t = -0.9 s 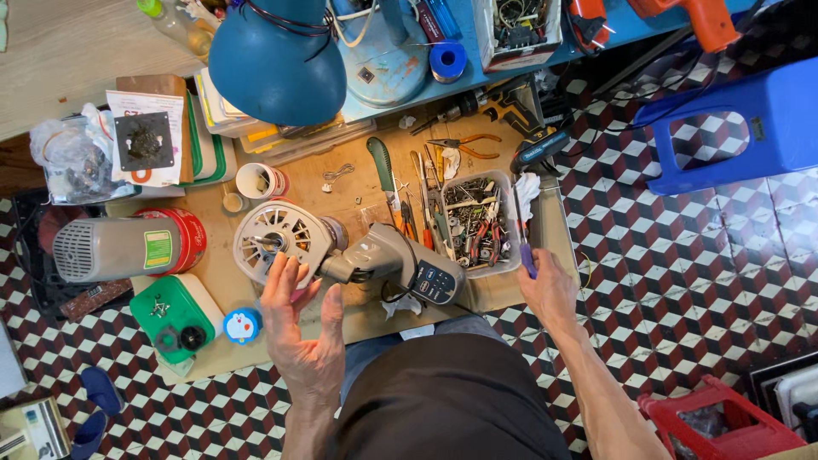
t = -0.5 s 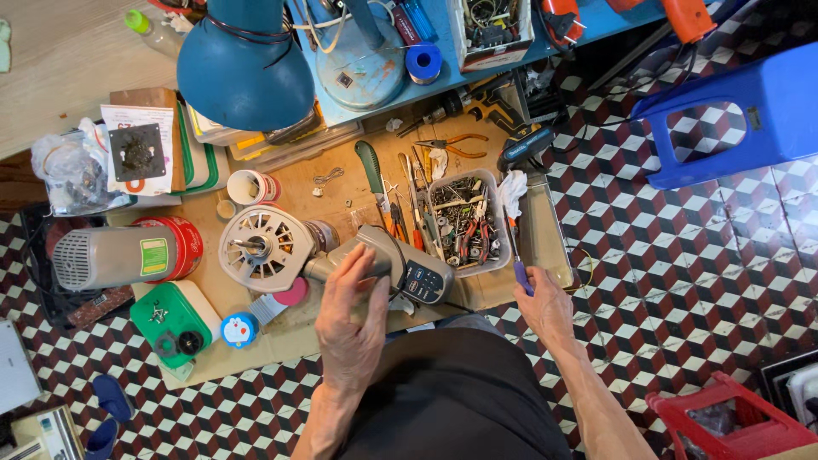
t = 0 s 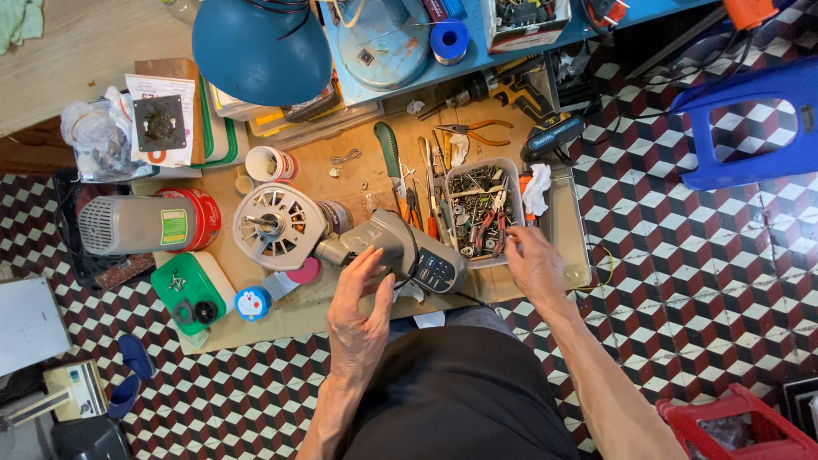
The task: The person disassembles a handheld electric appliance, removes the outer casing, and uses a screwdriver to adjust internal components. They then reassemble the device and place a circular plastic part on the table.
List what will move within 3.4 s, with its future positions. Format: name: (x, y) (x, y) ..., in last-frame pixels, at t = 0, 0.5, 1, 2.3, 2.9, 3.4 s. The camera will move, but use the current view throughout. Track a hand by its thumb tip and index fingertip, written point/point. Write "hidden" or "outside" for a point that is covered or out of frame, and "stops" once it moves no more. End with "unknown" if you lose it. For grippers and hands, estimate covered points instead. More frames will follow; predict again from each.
small metal washer: hidden hidden (465, 254) (420, 273) stops
left hand: (390, 279)/(380, 251) (374, 306)/(361, 279) (461, 271)/(458, 246) (394, 266)/(424, 266) (414, 270)/(434, 267) (409, 271)/(430, 267)
right hand: (510, 242)/(511, 232) (460, 205)/(458, 200) (482, 253)/(476, 259) (496, 240)/(504, 241) (493, 240)/(489, 245) (483, 236)/(488, 232)

